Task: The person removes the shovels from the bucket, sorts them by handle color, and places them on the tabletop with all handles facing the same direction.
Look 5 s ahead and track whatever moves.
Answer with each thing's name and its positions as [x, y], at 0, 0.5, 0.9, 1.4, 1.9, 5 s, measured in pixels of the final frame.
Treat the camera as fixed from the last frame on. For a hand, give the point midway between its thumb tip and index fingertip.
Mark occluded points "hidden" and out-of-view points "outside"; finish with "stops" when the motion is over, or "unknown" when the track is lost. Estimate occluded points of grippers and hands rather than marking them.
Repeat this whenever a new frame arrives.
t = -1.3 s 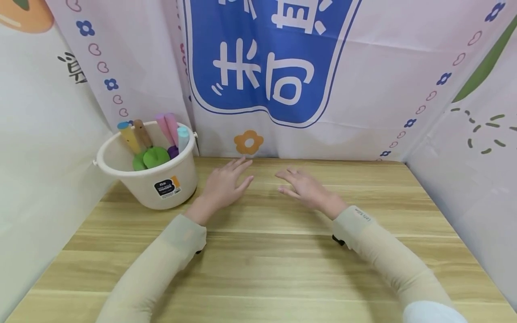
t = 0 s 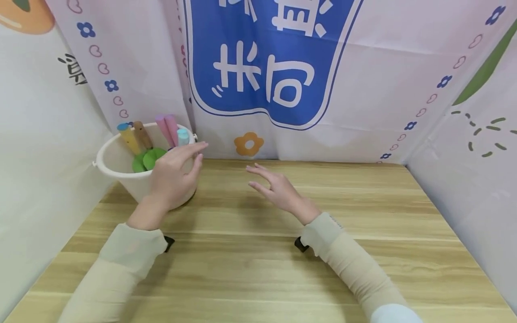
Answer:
white plastic bucket: [146, 170] [146, 170] [146, 170] [146, 170] [146, 170] [157, 172]
left hand: [198, 150] [169, 148] [146, 146] [102, 142] [81, 146] [105, 153]
right hand: [241, 175] [220, 171] [210, 162] [201, 158] [189, 157] [187, 155]

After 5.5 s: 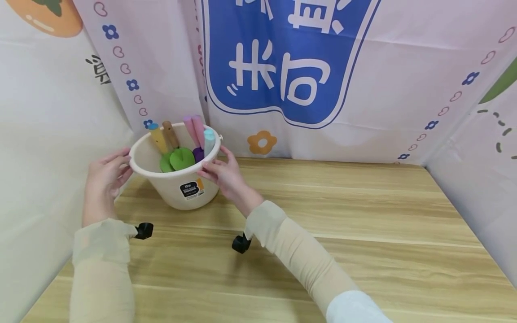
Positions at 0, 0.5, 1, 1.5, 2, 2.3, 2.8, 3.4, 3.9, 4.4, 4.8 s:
white plastic bucket: [178, 170] [180, 171] [184, 171] [186, 172] [190, 173] [191, 173] [195, 174] [200, 175] [203, 176] [206, 176] [210, 177]
left hand: [130, 151] [132, 152] [134, 153] [136, 155] [138, 156] [139, 156] [142, 156] [148, 156] [151, 158] [154, 158] [158, 157]
right hand: [206, 154] [209, 155] [212, 156] [215, 157] [218, 158] [220, 159] [224, 160] [228, 162] [232, 163] [237, 164] [241, 165]

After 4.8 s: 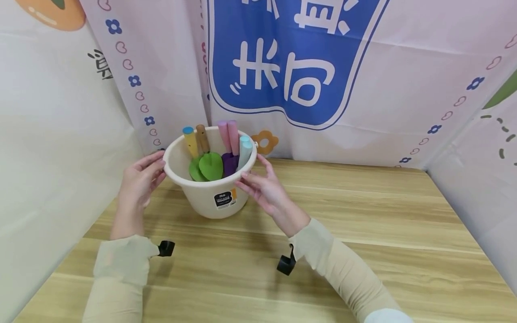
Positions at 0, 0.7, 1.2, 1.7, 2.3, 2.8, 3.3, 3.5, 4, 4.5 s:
white plastic bucket: [212, 176] [219, 176] [224, 176] [230, 176] [236, 177] [239, 177] [243, 177] [244, 178] [247, 179] [252, 179]
left hand: [160, 155] [166, 155] [173, 155] [179, 155] [185, 155] [189, 155] [193, 155] [194, 155] [197, 155] [200, 156]
right hand: [244, 164] [251, 166] [256, 167] [262, 168] [268, 169] [272, 169] [275, 170] [276, 171] [280, 173] [284, 173]

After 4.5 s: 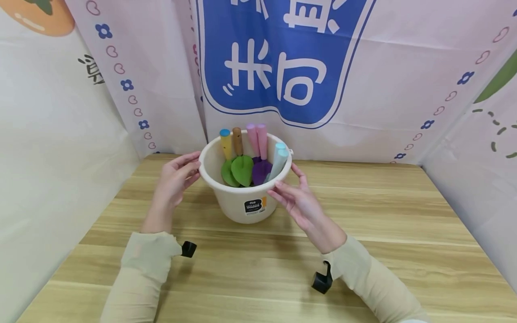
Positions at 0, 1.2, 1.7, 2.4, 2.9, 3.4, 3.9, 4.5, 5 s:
left hand: [194, 158] [205, 158] [204, 157] [202, 152] [212, 152] stops
right hand: [278, 173] [290, 174] [294, 175] [308, 161] [297, 157] [290, 155] [287, 156] [281, 156] [273, 158]

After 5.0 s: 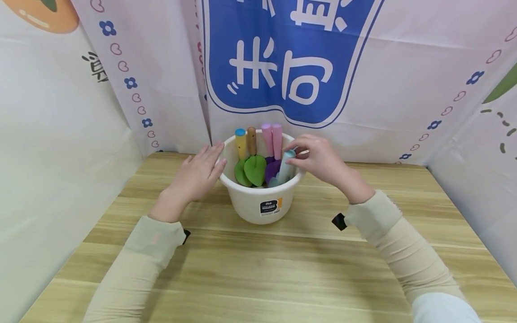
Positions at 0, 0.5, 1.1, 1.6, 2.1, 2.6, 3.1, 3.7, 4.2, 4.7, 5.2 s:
light blue shovel with rounded blade: [284, 173] [281, 172] [284, 168] [291, 162] [294, 154] [303, 149] [319, 140] [340, 138] [357, 134] [366, 143] [367, 157]
right hand: [279, 158] [276, 158] [284, 150] [303, 140] [316, 133] [334, 129] [361, 121] [384, 120] [402, 123] [406, 138] [403, 149]

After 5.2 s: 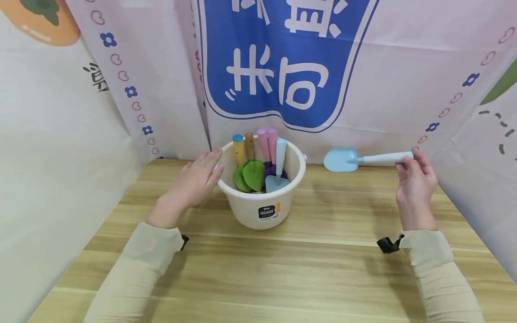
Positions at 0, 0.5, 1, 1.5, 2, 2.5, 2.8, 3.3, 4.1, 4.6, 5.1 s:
light blue shovel with rounded blade: [364, 160] [360, 168] [353, 175] [348, 181] [344, 183] [339, 183] [337, 184] stops
right hand: [400, 152] [392, 162] [381, 170] [373, 174] [368, 176] [362, 177] [360, 178] [359, 180] [361, 183] [365, 179] [359, 162]

